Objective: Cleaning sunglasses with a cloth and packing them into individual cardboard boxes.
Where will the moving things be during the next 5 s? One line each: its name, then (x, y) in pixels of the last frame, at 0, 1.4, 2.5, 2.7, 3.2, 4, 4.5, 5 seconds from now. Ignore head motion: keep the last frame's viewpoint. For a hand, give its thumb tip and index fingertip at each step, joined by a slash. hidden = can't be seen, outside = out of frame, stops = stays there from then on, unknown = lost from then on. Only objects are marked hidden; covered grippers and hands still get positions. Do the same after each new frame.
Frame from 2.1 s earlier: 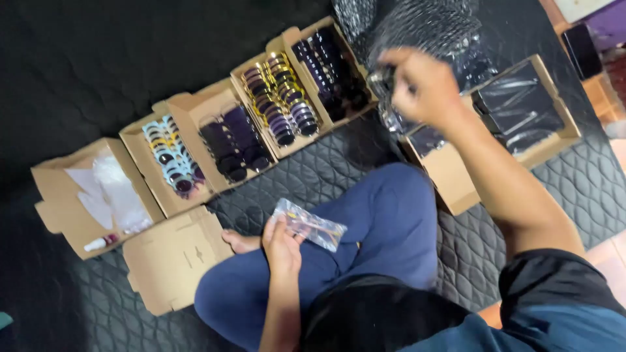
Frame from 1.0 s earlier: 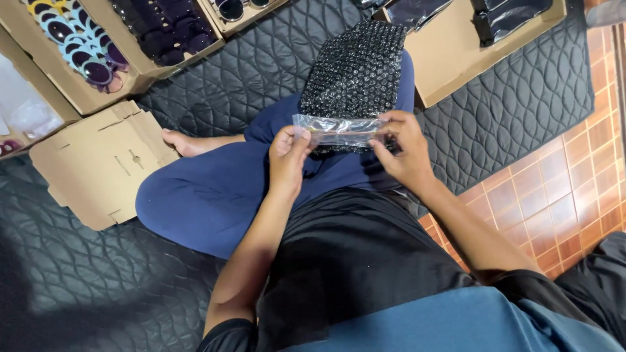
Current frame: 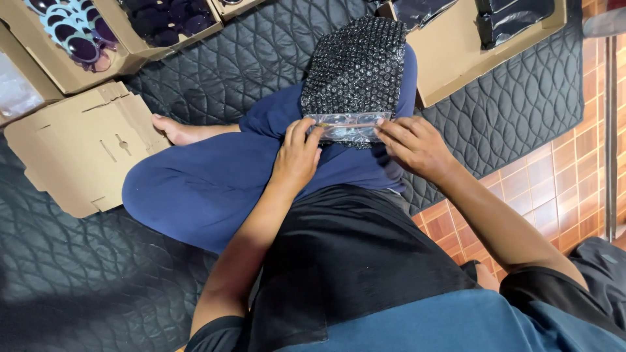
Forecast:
black bubble wrap sheet: (354, 79) (361, 73) (354, 88) (351, 85) (347, 92) (338, 99) (340, 105) (341, 112)
left hand: (318, 148)/(322, 126) (319, 106)/(323, 103) (314, 132)/(328, 124) (320, 134)/(321, 130) (319, 133)/(320, 138) (320, 139)/(307, 126) (311, 139)/(314, 130) (314, 135)/(306, 125)
right hand: (384, 138)/(377, 131) (399, 111)/(397, 110) (388, 130)/(388, 110) (385, 127)/(389, 108) (385, 114)/(406, 114) (371, 129)/(376, 109) (383, 130)/(377, 112) (372, 108)/(392, 96)

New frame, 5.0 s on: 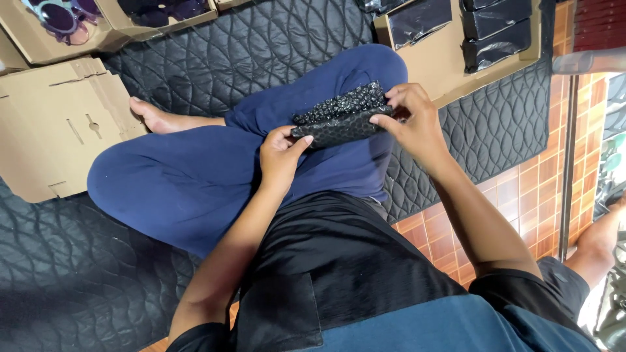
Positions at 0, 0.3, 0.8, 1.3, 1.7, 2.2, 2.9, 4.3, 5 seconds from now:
black bubble wrap sheet: (340, 118) (337, 120) (311, 118) (244, 52) (230, 29) (230, 26) (190, 5) stops
small folding cardboard box: (61, 128) (61, 128) (61, 128) (61, 128) (61, 128) (61, 128) (77, 92) (169, 146) (178, 159)
left hand: (310, 138)/(302, 127) (310, 138)/(286, 112) (276, 122)/(262, 103) (207, 55)/(198, 50) (201, 42)/(192, 39) (199, 33)/(187, 33) (117, 158)/(108, 116) (154, 167)/(122, 149) (122, 180)/(72, 170)
right hand: (371, 118)/(391, 109) (367, 115)/(381, 78) (348, 111)/(354, 98) (279, 35)/(280, 27) (258, 12)/(264, 7) (263, 19)/(272, 9) (280, 12)/(283, 12) (185, 161)/(169, 106) (213, 89)/(197, 61)

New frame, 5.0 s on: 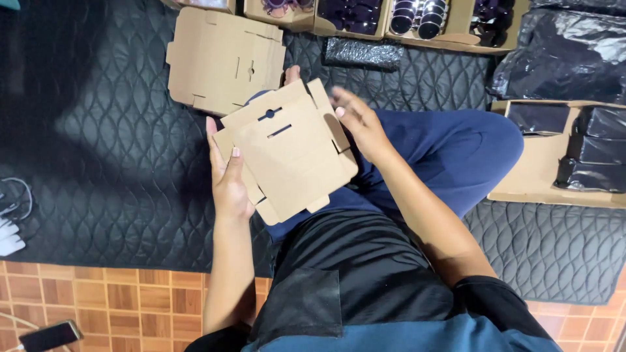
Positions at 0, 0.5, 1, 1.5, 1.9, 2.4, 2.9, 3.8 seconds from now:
black bubble wrap sheet: (362, 54) (362, 54) (362, 54) (362, 54) (362, 54) (362, 54) (362, 54) (344, 56)
small folding cardboard box: (286, 152) (289, 164) (292, 177) (292, 178) (292, 184) (290, 181) (299, 171) (296, 167)
left hand: (239, 147)/(209, 122) (238, 160)/(248, 147) (228, 160)/(244, 153) (245, 163)/(243, 158) (251, 163)/(255, 151) (259, 153)/(267, 143) (269, 154)/(270, 142) (255, 151)/(268, 139)
right hand: (338, 112)/(335, 87) (323, 121)/(316, 122) (318, 126)/(310, 120) (325, 131)/(310, 121) (292, 151)/(287, 135) (289, 139)/(296, 140) (375, 54)/(390, 62) (363, 67)/(381, 53)

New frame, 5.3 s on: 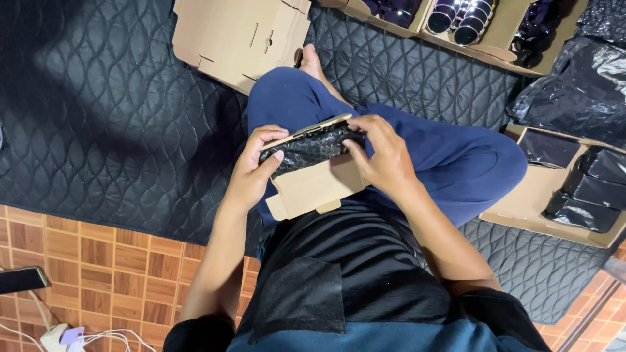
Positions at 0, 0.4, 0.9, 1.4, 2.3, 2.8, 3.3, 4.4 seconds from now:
black bubble wrap sheet: (310, 151) (306, 148) (318, 147) (328, 126) (318, 136) (305, 143) (298, 142) (297, 147)
small folding cardboard box: (313, 168) (310, 165) (317, 158) (330, 109) (316, 111) (297, 119) (290, 115) (287, 120)
left hand: (283, 153)/(288, 137) (278, 152)/(282, 140) (284, 160)/(279, 143) (296, 117)/(287, 99) (277, 115)/(272, 89) (249, 128)/(251, 117) (244, 148)/(238, 123) (229, 135)/(235, 129)
right hand: (347, 139)/(347, 124) (340, 131)/(345, 125) (342, 117)/(353, 111) (335, 134)/(344, 113) (325, 146)/(322, 131) (320, 142)/(325, 137) (324, 146)/(328, 136) (374, 107)/(346, 121)

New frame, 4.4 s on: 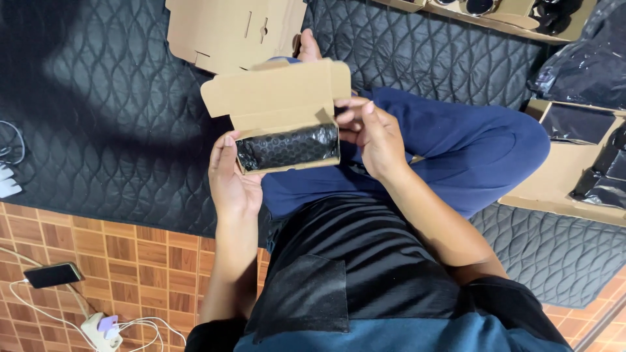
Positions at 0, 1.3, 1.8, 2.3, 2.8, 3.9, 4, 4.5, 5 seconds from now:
small folding cardboard box: (284, 119) (290, 136) (291, 138) (291, 137) (289, 139) (287, 139) (287, 140) (283, 136) (284, 130)
left hand: (227, 137)/(233, 131) (236, 140)/(228, 121) (206, 137)/(235, 118) (238, 140)/(240, 116) (230, 140)/(240, 126) (224, 136)/(238, 130) (230, 138)/(238, 131) (234, 129)/(235, 112) (234, 127)/(235, 93)
right hand: (372, 100)/(344, 116) (352, 118)/(331, 86) (350, 118)/(329, 100) (348, 120)/(331, 105) (347, 128)/(327, 103) (341, 138)/(325, 110) (340, 139)/(325, 110) (332, 145)/(323, 114) (328, 139)/(319, 116)

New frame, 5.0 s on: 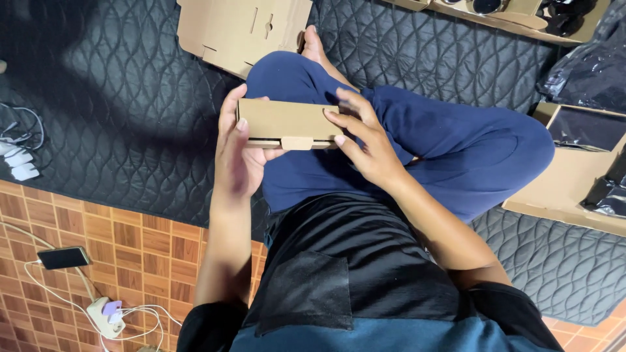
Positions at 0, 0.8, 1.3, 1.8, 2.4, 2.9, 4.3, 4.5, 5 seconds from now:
small folding cardboard box: (291, 124) (293, 122) (292, 123) (304, 111) (338, 117) (339, 96) (404, 110) (398, 102) (417, 110)
left hand: (242, 121)/(243, 88) (277, 123)/(257, 83) (265, 105)/(259, 88) (265, 98)/(265, 76) (283, 74)/(322, 45) (317, 62)/(329, 45) (379, 79)/(384, 66) (372, 80)/(377, 65) (384, 100)/(393, 82)
right hand: (334, 134)/(325, 111) (309, 132)/(301, 116) (304, 143)/(295, 118) (338, 140)/(340, 106) (336, 185)/(341, 121) (355, 163)/(345, 117) (452, 131)/(442, 123) (573, 114)/(570, 111) (592, 97)/(603, 97)

